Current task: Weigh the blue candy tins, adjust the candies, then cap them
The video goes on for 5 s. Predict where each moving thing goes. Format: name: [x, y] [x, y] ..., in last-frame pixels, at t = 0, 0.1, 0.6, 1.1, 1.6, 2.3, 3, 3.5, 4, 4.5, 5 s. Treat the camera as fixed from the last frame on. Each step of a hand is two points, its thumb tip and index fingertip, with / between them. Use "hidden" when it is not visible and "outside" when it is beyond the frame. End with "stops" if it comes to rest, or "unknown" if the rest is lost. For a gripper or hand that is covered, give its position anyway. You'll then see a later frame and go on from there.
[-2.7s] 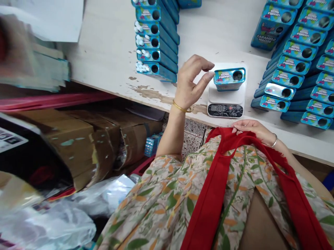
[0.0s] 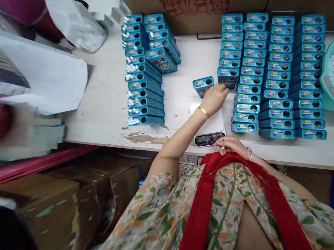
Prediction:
blue candy tin: [204, 86] [204, 86] [204, 86] [211, 86] [231, 83] [228, 82] stops
blue candy tin: [161, 59] [161, 59] [161, 59] [161, 59] [161, 59] [171, 72] [211, 117] [205, 116] stops
handful of white candies: [223, 148] [224, 149] [226, 150] [225, 150] [225, 150] [227, 149] [241, 144] [235, 134] [220, 108] [217, 109] [227, 137]
left hand: [224, 90]/[225, 93] [225, 92]/[227, 94] [221, 90]/[224, 91] [211, 89]/[213, 87] [224, 82]/[226, 84] [167, 75]/[172, 77] [209, 116]/[212, 113] [179, 112]/[179, 112] [204, 110]/[206, 109] [195, 107]/[198, 103] [195, 110]/[198, 109]
right hand: [216, 144]/[215, 146] [217, 144]/[216, 146] [219, 144]/[217, 147] [219, 145]/[218, 148] [220, 144]/[218, 148] [222, 142]/[220, 146] [238, 139]/[233, 140] [232, 128]/[229, 130] [211, 97]/[213, 100] [211, 103]/[212, 101] [224, 135]/[223, 130]

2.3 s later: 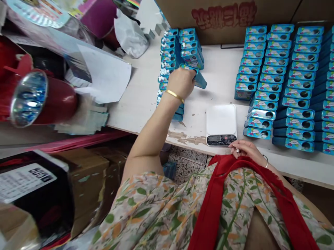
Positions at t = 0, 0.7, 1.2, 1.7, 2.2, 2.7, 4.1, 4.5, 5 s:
blue candy tin: [195, 76] [226, 119] [220, 116] [220, 116] [220, 116] [220, 116] [225, 112] [245, 98] [243, 97]
handful of white candies: [237, 151] [252, 147] [248, 136] [236, 110] [233, 111] [239, 139] hidden hidden hidden
left hand: [192, 78]/[195, 80] [224, 117]/[227, 115] [198, 110]/[198, 110] [220, 111]/[222, 110] [212, 108]/[215, 104] [212, 110]/[214, 109] [228, 117]/[227, 104] [246, 103]/[247, 92] [206, 53]/[200, 53]
right hand: [233, 143]/[230, 147] [250, 142]/[245, 143] [245, 130]/[242, 132] [229, 99]/[229, 102] [228, 105]/[229, 103] [236, 136]/[236, 132] [236, 150]/[236, 154] [239, 149]/[239, 152] [239, 146]/[237, 149]

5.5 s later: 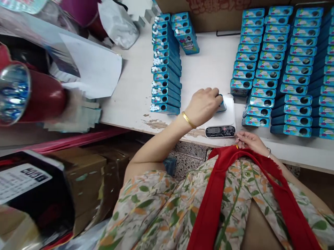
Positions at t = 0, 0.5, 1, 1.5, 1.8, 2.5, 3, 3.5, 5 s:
blue candy tin: [221, 103] [239, 95] stops
handful of white candies: hidden [243, 136] [233, 131] [224, 125] [224, 128] [225, 126] hidden hidden hidden
left hand: [220, 106]/[218, 105] [200, 99]/[206, 94] [192, 99]/[197, 97] [220, 126]/[223, 121] [223, 126]/[225, 125] [201, 99]/[201, 102] [181, 112]/[183, 106] [189, 106]/[191, 108] [211, 48]/[204, 36]
right hand: [238, 136]/[235, 136] [232, 136]/[233, 128] [222, 131]/[224, 125] [220, 117]/[220, 118] [223, 118]/[220, 119] [225, 117]/[219, 118] [226, 138]/[225, 138] [226, 135]/[226, 141] [229, 134]/[228, 141]

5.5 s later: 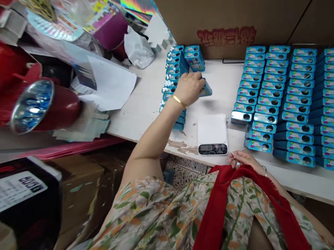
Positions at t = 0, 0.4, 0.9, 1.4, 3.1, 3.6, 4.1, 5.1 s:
blue candy tin: [204, 87] [217, 128] [209, 126] stops
left hand: [209, 90]/[203, 88] [218, 131]/[217, 124] [240, 168]/[243, 161] [233, 167]/[234, 163] [208, 136]/[210, 128] [202, 135]/[205, 126] [196, 136]/[198, 131] [194, 141]/[196, 140]
right hand: [232, 153]/[230, 157] [240, 153]/[235, 157] [248, 153]/[238, 155] [235, 152]/[229, 156] outside outside outside [215, 123]/[214, 123]

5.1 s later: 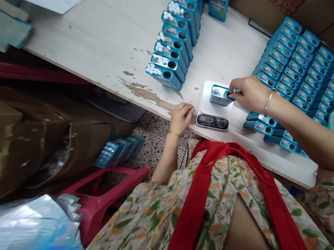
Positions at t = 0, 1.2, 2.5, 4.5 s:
handful of white candies: hidden [235, 85] hidden [305, 135]
left hand: [194, 109]/[195, 109] [192, 106]/[192, 109] [192, 105]/[192, 109] [223, 17]/[223, 5]
right hand: [232, 94]/[228, 94] [228, 90]/[225, 93] [234, 89]/[232, 91] [299, 134]/[297, 129]

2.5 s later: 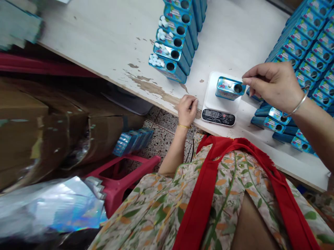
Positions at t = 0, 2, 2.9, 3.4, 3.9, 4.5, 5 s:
blue candy tin: hidden outside [229, 88] stops
handful of white candies: hidden [324, 135] [285, 133] [260, 87] hidden hidden hidden
left hand: [198, 99]/[198, 102] outside [215, 83]/[210, 78] [192, 99]/[187, 92] [192, 100]/[189, 96] [194, 109]/[198, 89] [192, 109]/[199, 88]
right hand: [244, 81]/[241, 83] [316, 133]/[315, 128] [279, 133]/[273, 134] [245, 89]/[250, 92] [235, 84]/[240, 78] outside outside

